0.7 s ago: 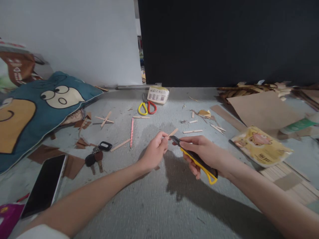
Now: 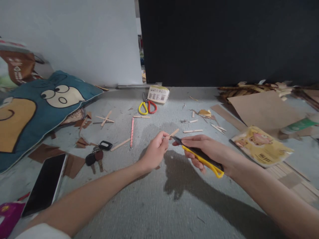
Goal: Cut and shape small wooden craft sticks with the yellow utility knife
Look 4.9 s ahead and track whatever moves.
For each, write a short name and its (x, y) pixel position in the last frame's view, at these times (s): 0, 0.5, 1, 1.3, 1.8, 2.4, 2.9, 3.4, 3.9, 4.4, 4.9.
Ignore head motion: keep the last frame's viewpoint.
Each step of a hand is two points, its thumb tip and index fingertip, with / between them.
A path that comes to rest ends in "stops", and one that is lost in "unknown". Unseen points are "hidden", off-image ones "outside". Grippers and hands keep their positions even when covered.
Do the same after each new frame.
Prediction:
yellow and black utility knife: (199, 155) (204, 156) (189, 162) (186, 164) (186, 165) (187, 168) (181, 168) (181, 169) (183, 168) (184, 167) (184, 166)
flat wooden craft stick: (173, 134) (165, 130) (165, 129) (167, 130) (170, 130) (170, 132) (169, 132) (169, 132) stops
left hand: (169, 136)/(170, 142) (164, 132)/(164, 137) (163, 134)/(164, 134) (165, 136)/(164, 137) (167, 138)/(165, 139) (167, 139)/(165, 139) (168, 133)/(167, 140) (168, 133)/(166, 140) (168, 134)/(166, 141) (171, 134)/(168, 143) (171, 133)/(167, 140)
right hand: (179, 142)/(185, 149) (182, 140)/(175, 144) (174, 143)/(180, 153) (173, 147)/(181, 159) (173, 148)/(182, 162) (172, 147)/(179, 160) (169, 146)/(171, 156) (169, 146)/(171, 155) (170, 145)/(171, 155) (171, 145)/(175, 157) (171, 146)/(175, 157)

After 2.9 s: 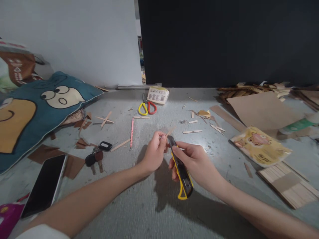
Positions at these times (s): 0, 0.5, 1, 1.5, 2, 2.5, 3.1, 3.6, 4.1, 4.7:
yellow and black utility knife: (181, 169) (180, 169) (181, 169) (182, 167) (183, 167) (186, 165) (188, 161) (191, 159) (181, 148) (188, 138)
left hand: (167, 134)/(166, 140) (168, 134)/(166, 140) (168, 134)/(166, 141) (170, 134)/(168, 144) (171, 134)/(167, 141) (170, 134)/(167, 141) (170, 134)/(166, 141) (171, 135)/(168, 141) (165, 131)/(165, 136) (172, 141)/(172, 140)
right hand: (168, 146)/(171, 156) (169, 146)/(171, 155) (170, 146)/(170, 156) (171, 145)/(174, 157) (171, 146)/(175, 158) (172, 145)/(176, 155) (173, 142)/(180, 155) (174, 141)/(178, 154) (177, 140)/(179, 150) (174, 140)/(175, 141)

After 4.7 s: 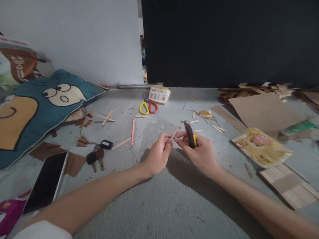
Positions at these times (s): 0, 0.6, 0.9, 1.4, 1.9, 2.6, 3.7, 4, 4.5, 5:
yellow and black utility knife: (190, 137) (187, 140) (185, 141) (178, 150) (183, 153) stops
flat wooden craft stick: (174, 134) (174, 137) (169, 135) (148, 118) (141, 117) (158, 122) (162, 123) stops
thin notched wooden stick: (143, 116) (143, 116) (143, 116) (143, 116) (139, 119) (165, 125) stops
left hand: (173, 140)/(173, 140) (173, 141)/(173, 143) (169, 136)/(169, 137) (149, 121)/(151, 128) (144, 121)/(147, 125) (157, 129)/(160, 123) (160, 128)/(163, 124) stops
right hand: (175, 139)/(176, 140) (176, 140)/(176, 143) (175, 142)/(175, 145) (171, 140)/(171, 140) (144, 118)/(145, 117) (167, 132)/(163, 136) (170, 130)/(172, 141) (169, 130)/(172, 141) (170, 131)/(179, 141) (167, 131)/(169, 142)

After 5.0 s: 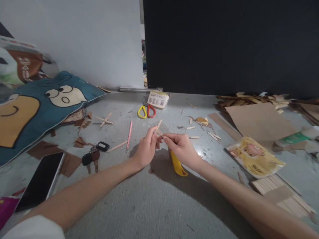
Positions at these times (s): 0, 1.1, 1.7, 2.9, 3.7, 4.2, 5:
yellow and black utility knife: (176, 161) (176, 161) (178, 165) (197, 145) (191, 150) (189, 153) (197, 154)
flat wooden craft stick: (158, 127) (153, 126) (159, 132) (171, 146) (171, 147) stops
thin notched wooden stick: (160, 133) (169, 132) (173, 134) stops
left hand: (157, 134)/(160, 128) (153, 131)/(156, 138) (158, 136)/(157, 144) (174, 152)/(172, 146) (176, 152)/(172, 146) (176, 155)/(174, 145) (177, 155)/(172, 149)
right hand: (162, 136)/(164, 148) (175, 134)/(175, 139) (176, 158)/(166, 149) (181, 142)/(184, 142) (182, 149)/(181, 152) (182, 151)/(180, 154) (189, 147)/(186, 149)

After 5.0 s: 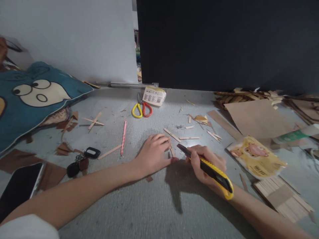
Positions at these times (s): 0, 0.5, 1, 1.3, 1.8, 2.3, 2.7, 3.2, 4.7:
yellow and black utility knife: (208, 169) (198, 166) (195, 169) (198, 173) (203, 160) (204, 149) (202, 144) (198, 144) (195, 143)
left hand: (176, 159)/(171, 151) (176, 159)/(172, 152) (174, 158)/(172, 152) (175, 159)/(171, 152) (170, 153)/(165, 157) (169, 157)/(174, 147) (174, 158)/(173, 148) (172, 162)/(176, 146) (173, 163)/(177, 147)
right hand: (191, 152)/(188, 154) (184, 153)/(182, 157) (182, 156)/(181, 161) (185, 159)/(181, 159) (183, 151)/(183, 149) (185, 145)/(182, 145) (186, 143)/(190, 144) (183, 146)/(185, 147) (175, 144)/(183, 148)

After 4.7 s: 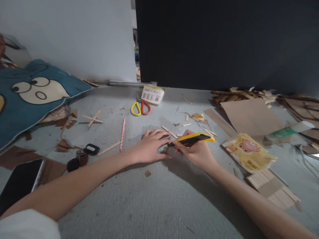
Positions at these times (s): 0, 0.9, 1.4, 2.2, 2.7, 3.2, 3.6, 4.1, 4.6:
yellow and black utility knife: (192, 139) (192, 141) (192, 142) (196, 149) (194, 148) (191, 143) (189, 138) stops
left hand: (171, 159)/(174, 143) (177, 155)/(172, 143) (176, 160)/(169, 145) (173, 158)/(169, 146) (174, 159)/(170, 145) (174, 159)/(171, 144) (176, 159)/(171, 144) (171, 159)/(171, 145) (171, 159)/(172, 145)

